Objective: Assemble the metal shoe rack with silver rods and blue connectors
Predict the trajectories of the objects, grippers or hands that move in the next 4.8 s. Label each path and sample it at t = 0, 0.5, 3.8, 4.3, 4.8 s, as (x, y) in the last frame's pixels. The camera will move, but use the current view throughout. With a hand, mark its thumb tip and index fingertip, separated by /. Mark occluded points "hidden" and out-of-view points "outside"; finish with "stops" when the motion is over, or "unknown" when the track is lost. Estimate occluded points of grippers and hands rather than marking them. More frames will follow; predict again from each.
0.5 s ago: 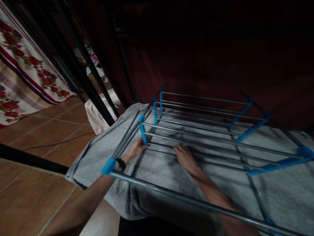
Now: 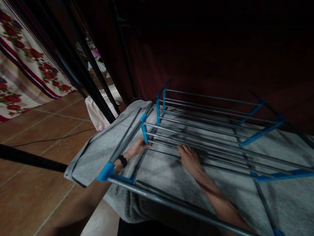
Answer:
metal shoe rack with blue connectors: (199, 142) (199, 140) hidden hidden (214, 141)
thin silver rod: (199, 146) (199, 146) (239, 146) (238, 144) (220, 150)
right hand: (180, 153)/(176, 149) (181, 152)/(175, 148) (247, 141)/(241, 141) (258, 144)/(245, 142) (297, 177)/(301, 171)

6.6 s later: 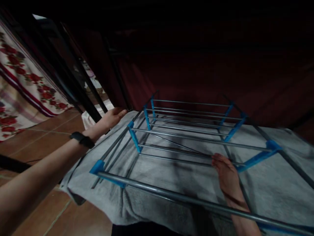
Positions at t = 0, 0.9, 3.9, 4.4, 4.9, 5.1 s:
thin silver rod: (184, 146) (170, 142) (182, 176) stops
right hand: (217, 161)/(217, 157) (180, 137)/(179, 137) (207, 184)/(202, 180) (196, 165)/(191, 159) (194, 163)/(189, 161) (193, 163)/(189, 161)

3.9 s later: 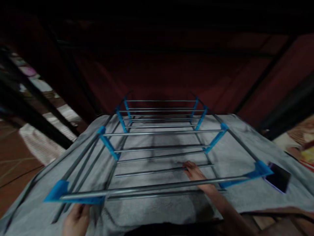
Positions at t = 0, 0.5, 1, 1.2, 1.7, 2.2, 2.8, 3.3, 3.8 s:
right hand: (186, 171)/(182, 169) (176, 158)/(171, 153) (174, 156)/(170, 155) (174, 156)/(169, 155) (174, 158)/(169, 157) (139, 162)/(133, 159) (131, 161)/(124, 159) (122, 162)/(119, 160) (122, 162)/(119, 161)

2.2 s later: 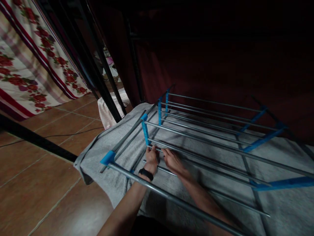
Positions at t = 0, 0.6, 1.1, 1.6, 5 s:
thin silver rod: (195, 165) (195, 165) (194, 163) (192, 164) (187, 158)
left hand: (155, 145)/(154, 146) (109, 189)/(114, 191) (148, 144)/(150, 136) (149, 141)/(148, 142) (152, 142)/(150, 141)
right hand: (166, 157)/(161, 150) (158, 152)/(153, 147) (151, 149)/(149, 146) (151, 149)/(148, 146) (194, 163)/(193, 159)

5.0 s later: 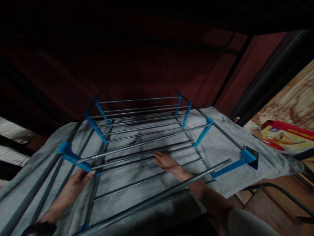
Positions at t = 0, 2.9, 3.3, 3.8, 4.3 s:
metal shoe rack with blue connectors: (150, 144) (155, 139) (155, 137) stops
left hand: (97, 171)/(95, 172) (193, 142)/(194, 137) (198, 141)/(198, 141) stops
right hand: (155, 160)/(153, 157) (198, 142)/(199, 139) (197, 142)/(196, 139) stops

